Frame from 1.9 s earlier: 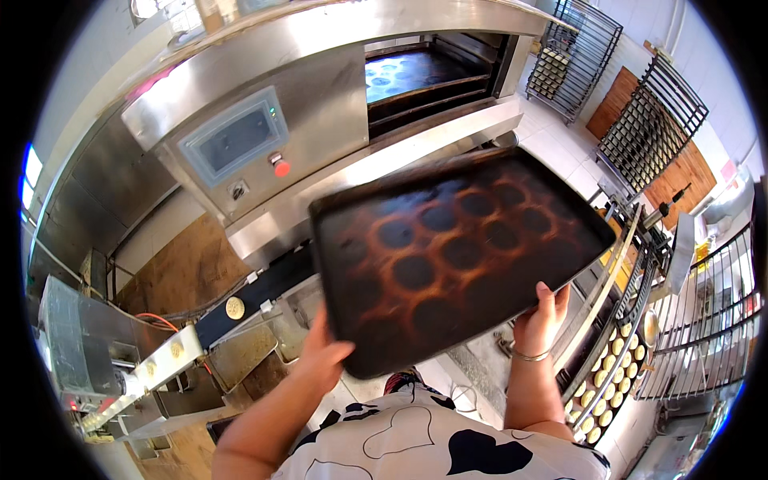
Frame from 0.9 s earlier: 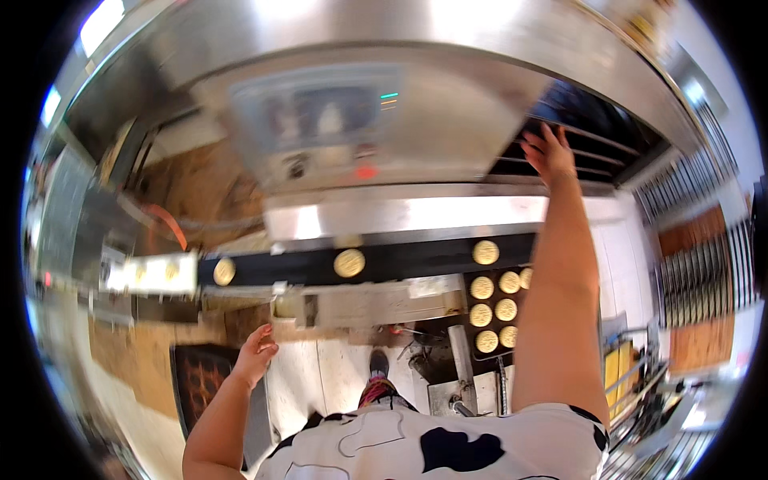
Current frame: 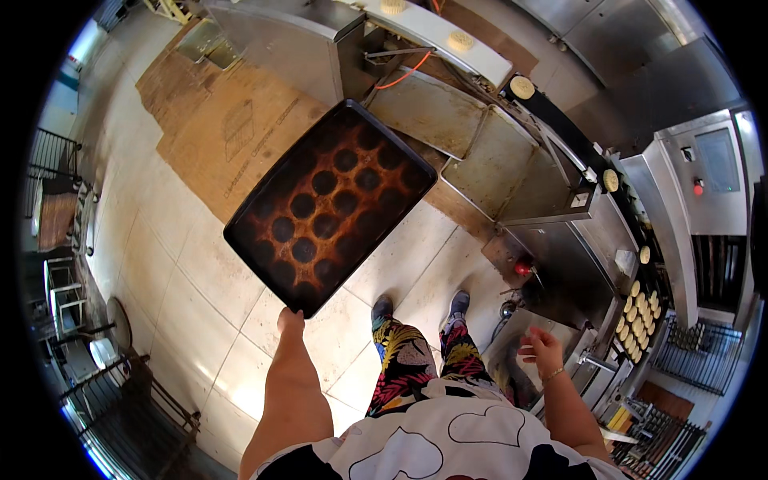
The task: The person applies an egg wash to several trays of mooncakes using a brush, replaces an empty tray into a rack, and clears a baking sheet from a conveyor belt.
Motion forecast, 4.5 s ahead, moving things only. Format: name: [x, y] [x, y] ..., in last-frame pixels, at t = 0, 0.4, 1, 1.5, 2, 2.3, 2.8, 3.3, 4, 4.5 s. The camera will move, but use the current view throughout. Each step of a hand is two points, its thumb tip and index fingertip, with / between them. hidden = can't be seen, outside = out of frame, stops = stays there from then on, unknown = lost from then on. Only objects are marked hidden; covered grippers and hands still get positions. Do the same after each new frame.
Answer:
empty dark baking tray: [326, 206] [320, 211] hidden [735, 332] [732, 268] [731, 260] [746, 305] hidden hidden hidden
black tray of mooncakes: outside outside outside outside outside outside outside outside [512, 456] [501, 475]
left hand: [302, 314]/[293, 316] [285, 308]/[246, 270] [621, 439]/[648, 319] [710, 318]/[721, 292] [685, 256]/[689, 242] [621, 207]/[613, 207] [591, 284]/[589, 285] [362, 348]/[369, 342] outside outside
right hand: [532, 335]/[530, 330] [499, 342]/[496, 331] [647, 376]/[651, 368] [697, 366]/[701, 377] [725, 267]/[724, 279] [728, 241]/[724, 255] [701, 336]/[698, 326] outside outside outside

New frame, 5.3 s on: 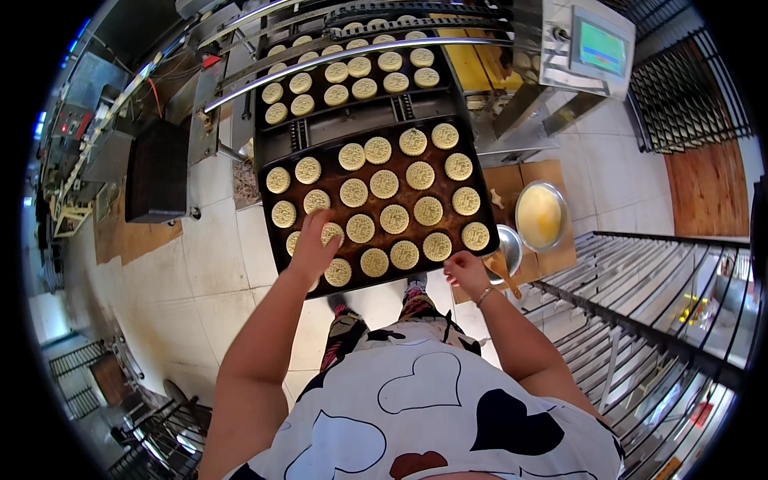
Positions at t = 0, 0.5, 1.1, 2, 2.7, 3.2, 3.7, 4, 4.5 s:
round patterned mooncake: [413, 142] [413, 142] [415, 142] [378, 196] [375, 209] [369, 212] [314, 226] [271, 261] [247, 238]
small dough scrap: hidden hidden hidden hidden hidden hidden [316, 177] [226, 150] hidden
left hand: [338, 237]/[331, 213] [365, 171]/[369, 143] [366, 178]/[360, 155] [367, 181]/[394, 176] [374, 194]/[390, 189] [369, 195]/[384, 191] [307, 211]/[328, 207] [275, 248]/[281, 240] [238, 222]/[249, 216]
right hand: [446, 263]/[448, 265] [435, 192]/[442, 178] [413, 159]/[427, 128] [391, 193]/[396, 182] [388, 203]/[392, 193] [389, 205]/[391, 195] [326, 167]/[328, 168] [230, 145]/[233, 144] [292, 172]/[292, 170]

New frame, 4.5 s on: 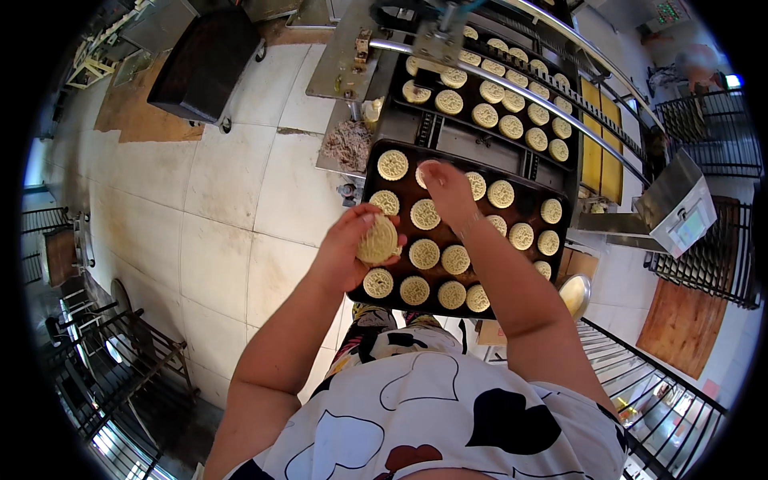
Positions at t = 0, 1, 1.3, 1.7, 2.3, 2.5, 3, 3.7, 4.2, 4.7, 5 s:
black tray of mooncakes: [460, 234] [460, 234] [460, 234] [452, 231] [455, 239] [457, 239] [464, 244] [457, 250] stops
round patterned mooncake: [377, 239] [322, 57] [336, 54] stops
wooden pastry brush: hidden hidden [514, 333] [529, 326] [568, 326] [573, 319] [564, 322] [495, 202] [455, 187] [477, 221] [526, 247]
left hand: [363, 208]/[377, 205] [315, 58]/[298, 47] [438, 309]/[447, 294] [420, 302]/[420, 298] [409, 311]/[409, 308] [409, 310]/[409, 306] [416, 312]/[416, 308] [359, 332]/[358, 327] [335, 330]/[332, 324] [331, 330]/[328, 325] [339, 329]/[337, 323]
right hand: [428, 174]/[425, 168] [522, 323]/[525, 317] [522, 347]/[534, 347] [533, 340]/[536, 337] [562, 319]/[567, 314] [571, 317]/[577, 313] [558, 318]/[568, 313] [486, 206]/[500, 190] [443, 191]/[456, 175] [461, 226]/[471, 223] [505, 248]/[512, 244]

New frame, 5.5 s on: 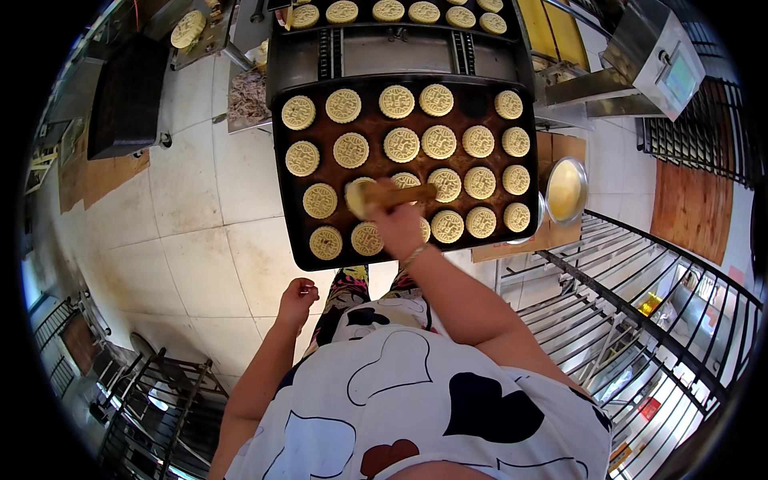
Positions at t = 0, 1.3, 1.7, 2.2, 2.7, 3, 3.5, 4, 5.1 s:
black tray of mooncakes: [408, 168] [408, 168] [408, 168] [408, 168] [408, 168] [412, 168] [414, 168] [411, 162] [528, 366]
wooden pastry brush: [390, 196] [557, 233] [306, 241] [270, 91] [392, 91] [443, 234] [562, 140] [553, 235] hidden
left hand: [316, 292]/[313, 286] [308, 297]/[305, 290] [298, 305]/[294, 299] [296, 313]/[292, 308] [305, 262]/[295, 247] [294, 256]/[288, 238] [281, 256]/[275, 237] [273, 222]/[277, 222] [424, 345]/[419, 324]
right hand: [387, 200]/[397, 190] [537, 225]/[542, 219] [325, 250]/[318, 227] [289, 105]/[296, 98] [389, 116]/[404, 121] [441, 234]/[429, 224] [538, 144]/[539, 134] [540, 232]/[530, 230] [524, 416]/[505, 407]

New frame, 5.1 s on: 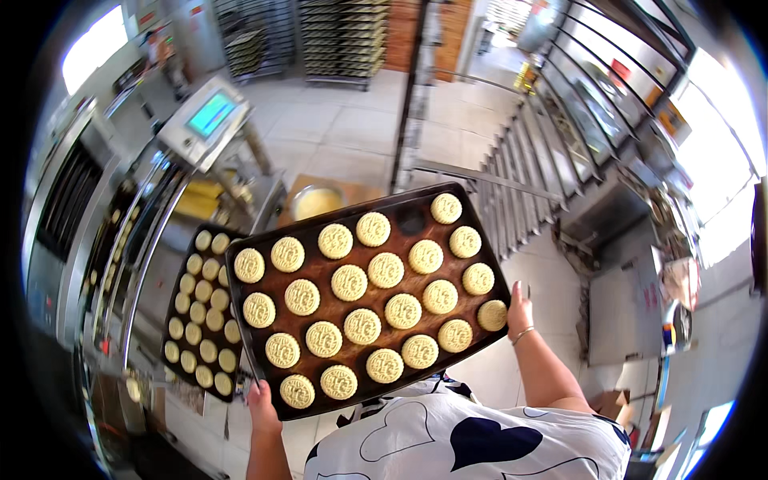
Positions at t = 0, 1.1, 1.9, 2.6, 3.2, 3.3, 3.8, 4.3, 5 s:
black tray of mooncakes: [370, 300] [371, 208] [337, 227] stops
round patterned mooncake: hidden hidden hidden hidden hidden hidden hidden [100, 372] [104, 339]
left hand: [261, 382]/[269, 377] [282, 198]/[299, 189] [298, 413]/[296, 409] [275, 469]/[275, 467] outside outside [186, 479]/outside [167, 456]/[170, 459] [166, 454]/[173, 457]
right hand: [517, 283]/[508, 300] [465, 238]/[452, 229] [340, 320]/[345, 328] [222, 411]/[225, 406] [166, 429]/[168, 426] [160, 428]/[161, 426] [133, 408]/[132, 403] [108, 372]/[103, 361] [107, 342]/[106, 331]

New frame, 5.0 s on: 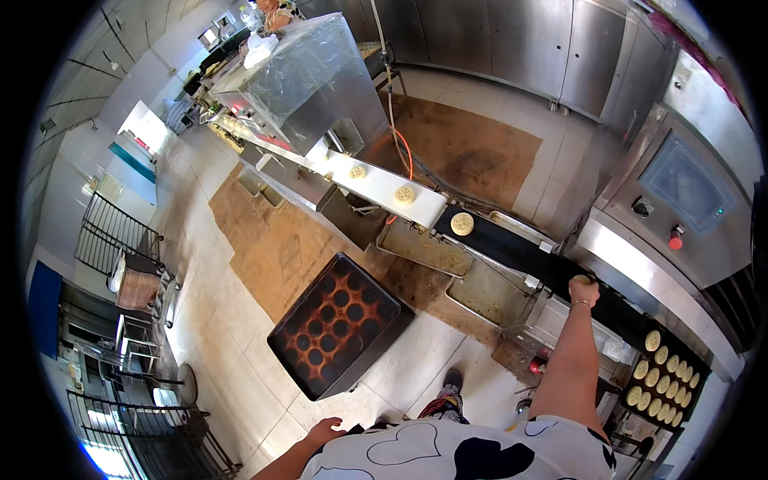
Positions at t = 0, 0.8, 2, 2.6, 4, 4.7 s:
round patterned mooncake: [581, 283] outside outside hidden hidden hidden
left hand: [346, 432]/[341, 421] outside outside unknown
right hand: [573, 282]/[590, 280] outside outside outside unknown

